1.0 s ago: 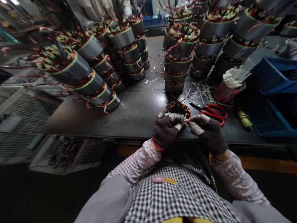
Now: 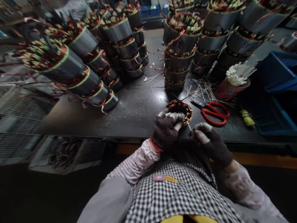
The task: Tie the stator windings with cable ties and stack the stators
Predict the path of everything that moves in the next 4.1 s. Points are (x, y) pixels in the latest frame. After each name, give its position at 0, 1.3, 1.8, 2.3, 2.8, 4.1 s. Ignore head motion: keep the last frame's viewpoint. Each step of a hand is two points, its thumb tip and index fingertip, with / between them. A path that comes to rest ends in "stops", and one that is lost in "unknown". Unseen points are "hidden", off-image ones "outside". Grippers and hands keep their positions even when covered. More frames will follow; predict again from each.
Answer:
copper-wound stator: (179, 114) (180, 112) (177, 112) (173, 111) stops
white cable tie: (189, 127) (187, 94) (184, 93) (173, 89) (175, 90) (176, 89)
white cable tie: hidden hidden (220, 121) (190, 132) (181, 121) hidden
left hand: (182, 120)/(184, 118) (185, 119)/(186, 116) (172, 114)/(177, 111) (173, 114)/(178, 104) (175, 114)/(178, 111) (179, 117)/(181, 114)
right hand: (194, 129)/(195, 132) (269, 88)/(261, 88) (234, 134)/(225, 131) (198, 148)/(197, 143) (184, 124)/(184, 123) unknown

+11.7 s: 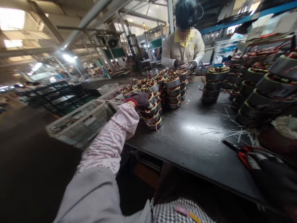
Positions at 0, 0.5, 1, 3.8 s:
copper-wound stator: (135, 97) (167, 119) (207, 147) (213, 149)

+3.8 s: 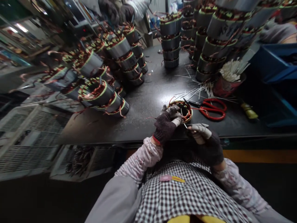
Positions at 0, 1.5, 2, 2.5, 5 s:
white cable tie: (186, 126) (190, 132) hidden hidden hidden
left hand: (180, 117)/(181, 110) (183, 121)/(185, 119) (183, 124)/(180, 115) (170, 119)/(175, 121) (179, 115)/(180, 112)
right hand: (191, 130)/(188, 128) (189, 121)/(190, 125) unknown

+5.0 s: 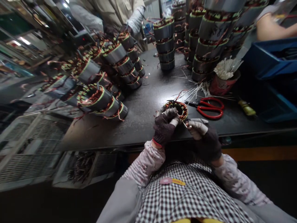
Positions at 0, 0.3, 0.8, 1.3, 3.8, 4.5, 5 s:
left hand: (177, 116)/(177, 113) (178, 118)/(179, 119) (178, 118)/(182, 117) (177, 118)/(181, 116) (173, 119)/(177, 110) (177, 118)/(179, 116) (180, 119)/(181, 116)
right hand: (187, 127)/(183, 124) (182, 120)/(182, 119) (181, 118)/(177, 115) (186, 122)/(187, 123) unknown

